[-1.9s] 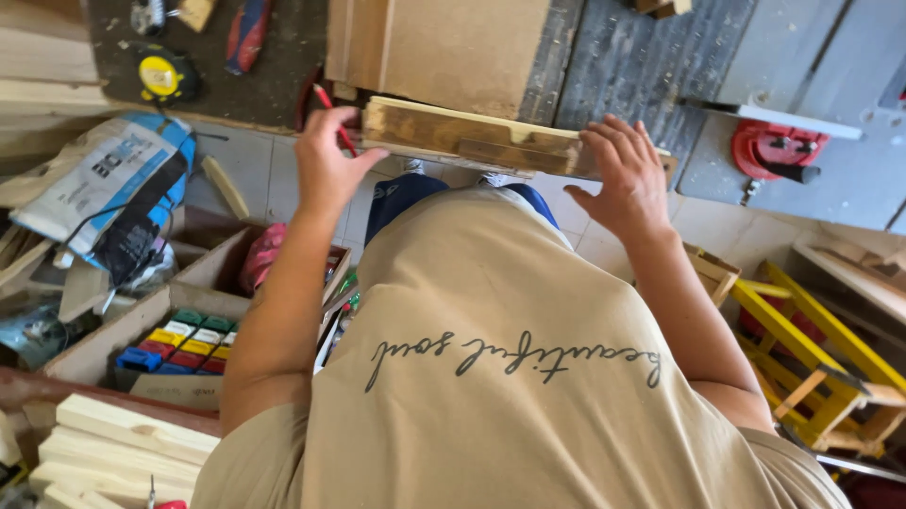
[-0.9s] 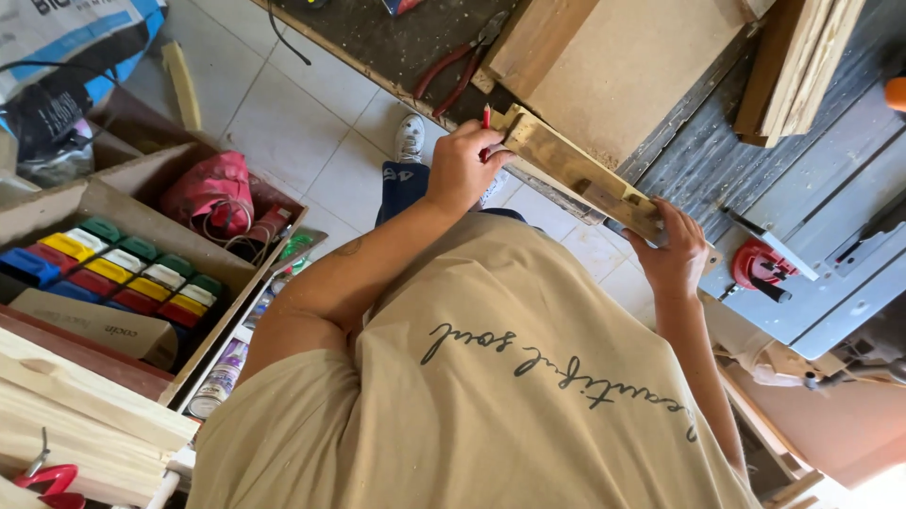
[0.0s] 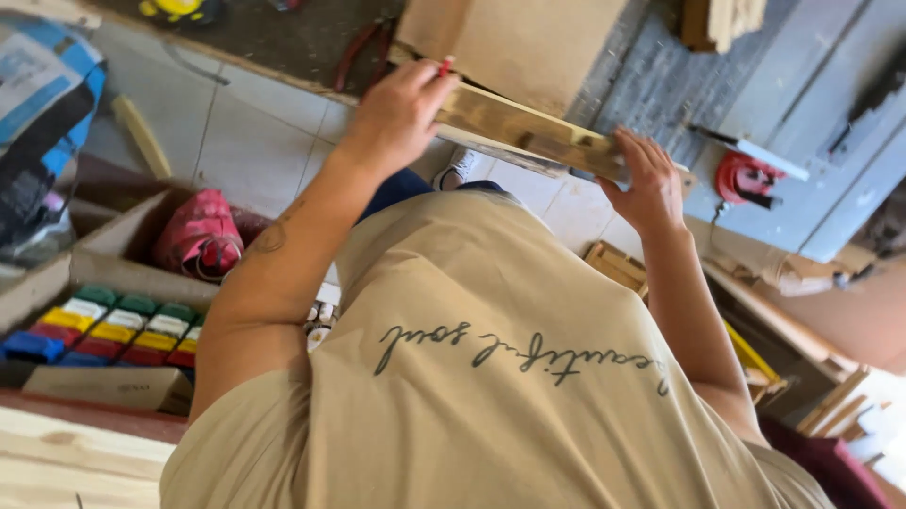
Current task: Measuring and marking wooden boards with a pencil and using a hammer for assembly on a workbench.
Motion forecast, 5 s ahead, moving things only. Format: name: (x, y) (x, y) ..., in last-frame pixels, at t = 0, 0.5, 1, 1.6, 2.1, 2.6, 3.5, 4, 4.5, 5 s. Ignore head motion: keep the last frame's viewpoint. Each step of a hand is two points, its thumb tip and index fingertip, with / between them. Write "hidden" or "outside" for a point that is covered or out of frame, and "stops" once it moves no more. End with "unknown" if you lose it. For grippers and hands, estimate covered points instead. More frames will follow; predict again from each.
red pencil: (443, 69) (432, 66) (432, 69) (402, 107) (412, 103) (415, 102) (417, 93) (489, 72) (613, 112) (602, 124)
dark brown notched wooden template: (555, 140) (564, 147) (580, 149) (571, 146) (562, 138) (557, 142) (545, 140) (580, 149) (606, 157) (595, 158)
pale pine board: (552, 122) (556, 125) (561, 125) (551, 123) (558, 122) (556, 123) (554, 123) (564, 133) (579, 135) (579, 135)
left hand: (431, 115)/(454, 78) (428, 120)/(452, 82) (426, 120)/(458, 83) (437, 124)/(425, 117) (445, 121)/(429, 124) (446, 120)/(431, 120) (453, 119)/(438, 97) (509, 144)/(517, 41) (644, 123)/(603, 128) (614, 145)/(584, 134)
right hand: (603, 174)/(618, 134) (623, 182)/(641, 149) (584, 179)/(615, 132) (591, 165)/(608, 134) (590, 162)/(603, 133) (584, 166)/(602, 134) (581, 170)/(597, 133) (602, 157)/(607, 134) (622, 162)/(620, 132) (599, 163)/(609, 136)

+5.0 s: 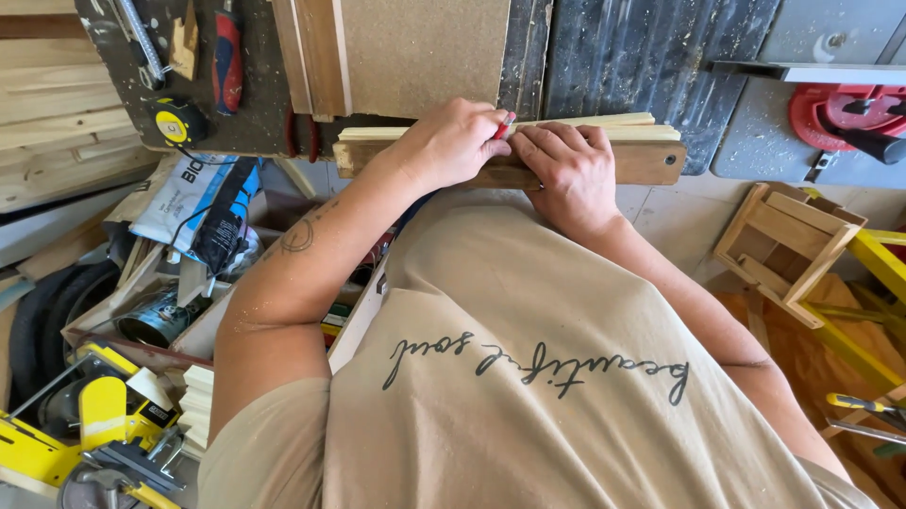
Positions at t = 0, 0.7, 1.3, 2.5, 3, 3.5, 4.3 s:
red pencil: (503, 127) (487, 130) (489, 136) (478, 142) (467, 127) (472, 127) (485, 134)
left hand: (521, 148)/(487, 143) (510, 146)/(480, 146) (512, 146)/(486, 154) (503, 141)/(495, 148) (487, 131)/(472, 138) (489, 130)/(471, 138) (504, 143)/(481, 148)

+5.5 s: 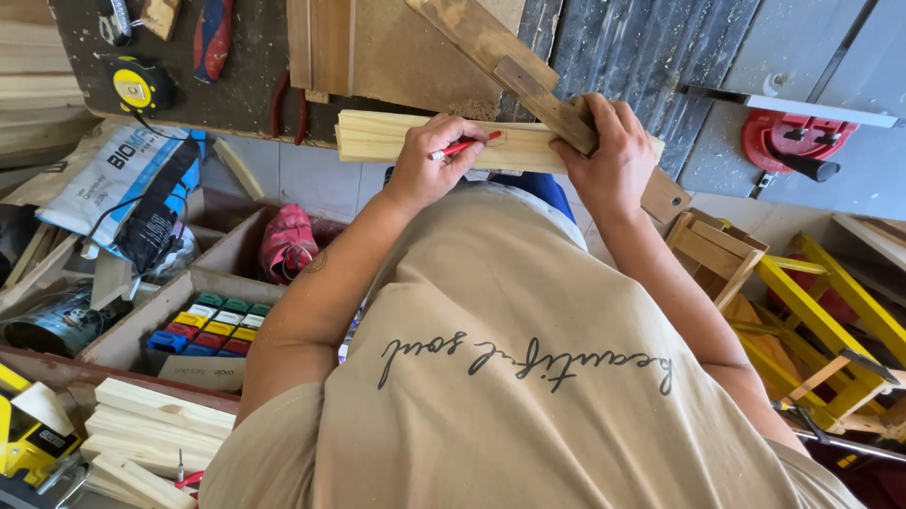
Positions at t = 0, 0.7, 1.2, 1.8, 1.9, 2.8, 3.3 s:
red pencil: (464, 144) (456, 147) (451, 147) (449, 151) (450, 152) (328, 139) (311, 142)
dark brown notched wooden template: (538, 96) (537, 96) (539, 95) (539, 96) (539, 96) (521, 142) (522, 68)
pale pine board: (500, 146) (500, 146) (500, 146) (500, 146) (500, 146) (476, 165) (481, 143)
left hand: (482, 144)/(484, 140) (474, 143)/(476, 143) (465, 143)/(467, 146) (468, 148)/(466, 153) (468, 146)/(466, 152) (345, 142)/(362, 127) (362, 148)/(328, 131)
right hand: (558, 148)/(585, 102) (558, 145)/(584, 106) (557, 145)/(583, 106) (558, 144)/(584, 105) (558, 145)/(584, 104) (546, 152)/(547, 120) (553, 97)/(559, 48)

